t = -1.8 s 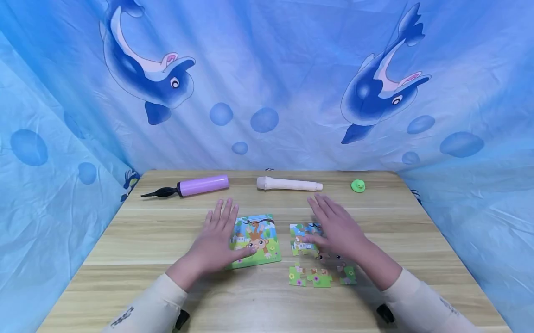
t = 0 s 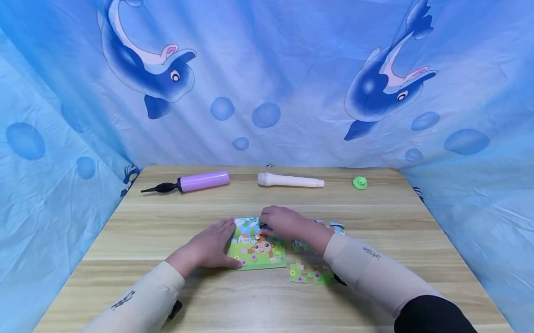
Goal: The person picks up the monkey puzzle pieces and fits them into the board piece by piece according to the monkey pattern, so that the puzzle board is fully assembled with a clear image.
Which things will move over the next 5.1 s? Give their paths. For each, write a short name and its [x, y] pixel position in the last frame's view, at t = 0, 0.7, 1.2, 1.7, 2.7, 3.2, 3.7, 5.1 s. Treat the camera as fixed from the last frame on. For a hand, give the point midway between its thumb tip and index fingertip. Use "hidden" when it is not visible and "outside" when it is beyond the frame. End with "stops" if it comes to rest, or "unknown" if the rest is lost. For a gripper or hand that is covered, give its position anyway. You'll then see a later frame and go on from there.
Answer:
sky and leaves corner puzzle piece: [261, 227] [248, 227] [245, 225] stops
monkey tail puzzle piece: [320, 222] [320, 222] [320, 222] [320, 222] [315, 223] [314, 223] [305, 222] [254, 225]
right hand: [257, 231] [246, 232] [242, 232] [243, 231] [306, 227] [308, 228] [303, 226] [249, 228]

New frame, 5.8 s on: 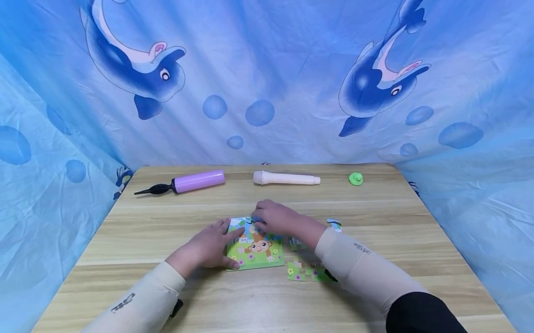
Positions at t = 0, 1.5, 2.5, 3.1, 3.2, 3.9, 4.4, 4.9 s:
tree branch corner puzzle piece: [334, 225] [325, 222] [289, 220] [266, 223] [266, 224] [268, 223] stops
right hand: [249, 225] [323, 227] [286, 222] [262, 226] [260, 227] [260, 227] [280, 237] [291, 245]

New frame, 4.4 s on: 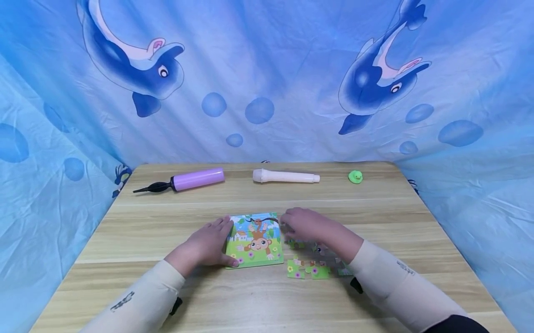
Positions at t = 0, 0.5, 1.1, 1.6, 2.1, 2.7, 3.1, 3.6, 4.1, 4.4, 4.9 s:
little house puzzle piece: [297, 243] [294, 241] [272, 236] [243, 238] [238, 237] stops
monkey face center puzzle piece: [320, 248] [320, 248] [320, 248] [320, 248] [320, 248] [320, 248] [320, 248] [320, 248] [314, 239] [309, 237] [298, 234]
right hand: [279, 235] [290, 243] [263, 237] [239, 243] [233, 245] [235, 245] [244, 234] [288, 234] [307, 244] [302, 242] [291, 240]

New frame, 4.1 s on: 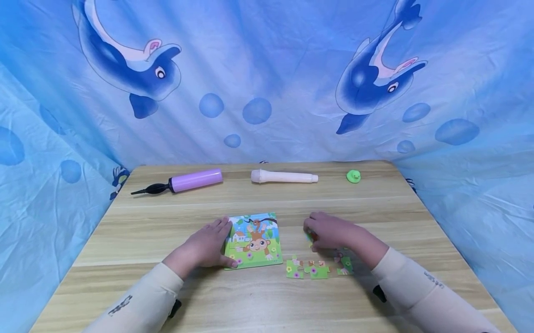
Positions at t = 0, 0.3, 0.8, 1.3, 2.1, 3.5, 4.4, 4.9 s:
monkey face center puzzle piece: [312, 239] [307, 237] [296, 234] [271, 232] [250, 236] stops
monkey eye and ear puzzle piece: [337, 241] [337, 241] [337, 241] [337, 241] [337, 241] hidden [336, 241] [309, 235]
right hand: [305, 244] [300, 242] [290, 240] [265, 238] [242, 242] [262, 229] [332, 243] [307, 240]

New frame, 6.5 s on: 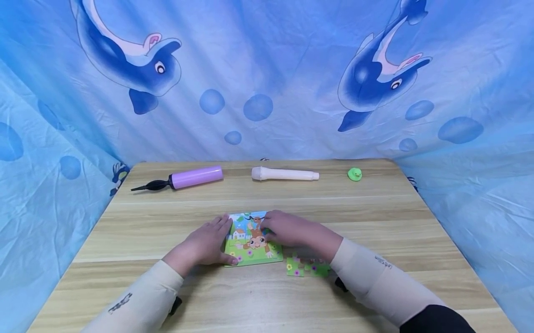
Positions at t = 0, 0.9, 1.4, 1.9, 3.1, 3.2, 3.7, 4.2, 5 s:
green flowered corner puzzle piece: [295, 266] [294, 265] [293, 263] [261, 256] [238, 257] stops
green pink-flower edge puzzle piece: [317, 268] [317, 268] [317, 268] [317, 268] [317, 268] [317, 268] [317, 268] [315, 268] [301, 260]
right hand: [258, 237] [290, 270] [291, 264] [260, 259] [240, 264] [241, 265] [261, 252] [310, 269] [300, 262]

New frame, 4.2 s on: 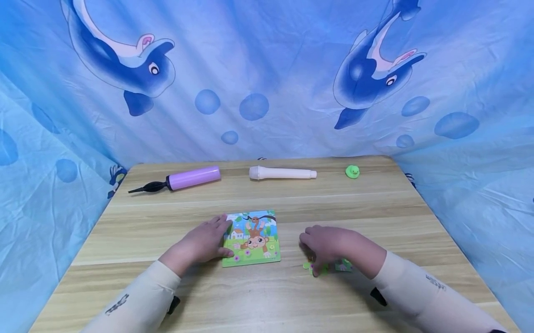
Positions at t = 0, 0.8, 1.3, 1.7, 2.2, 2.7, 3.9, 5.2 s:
green pink-flower edge puzzle piece: [313, 266] [298, 259] [265, 256] [251, 254] stops
green yellow-flower corner puzzle piece: [343, 265] [343, 265] hidden hidden hidden hidden [317, 254] [270, 252]
right hand: [307, 267] [297, 261] [261, 256] [248, 254] [242, 255] [262, 251] [317, 258] [260, 254]

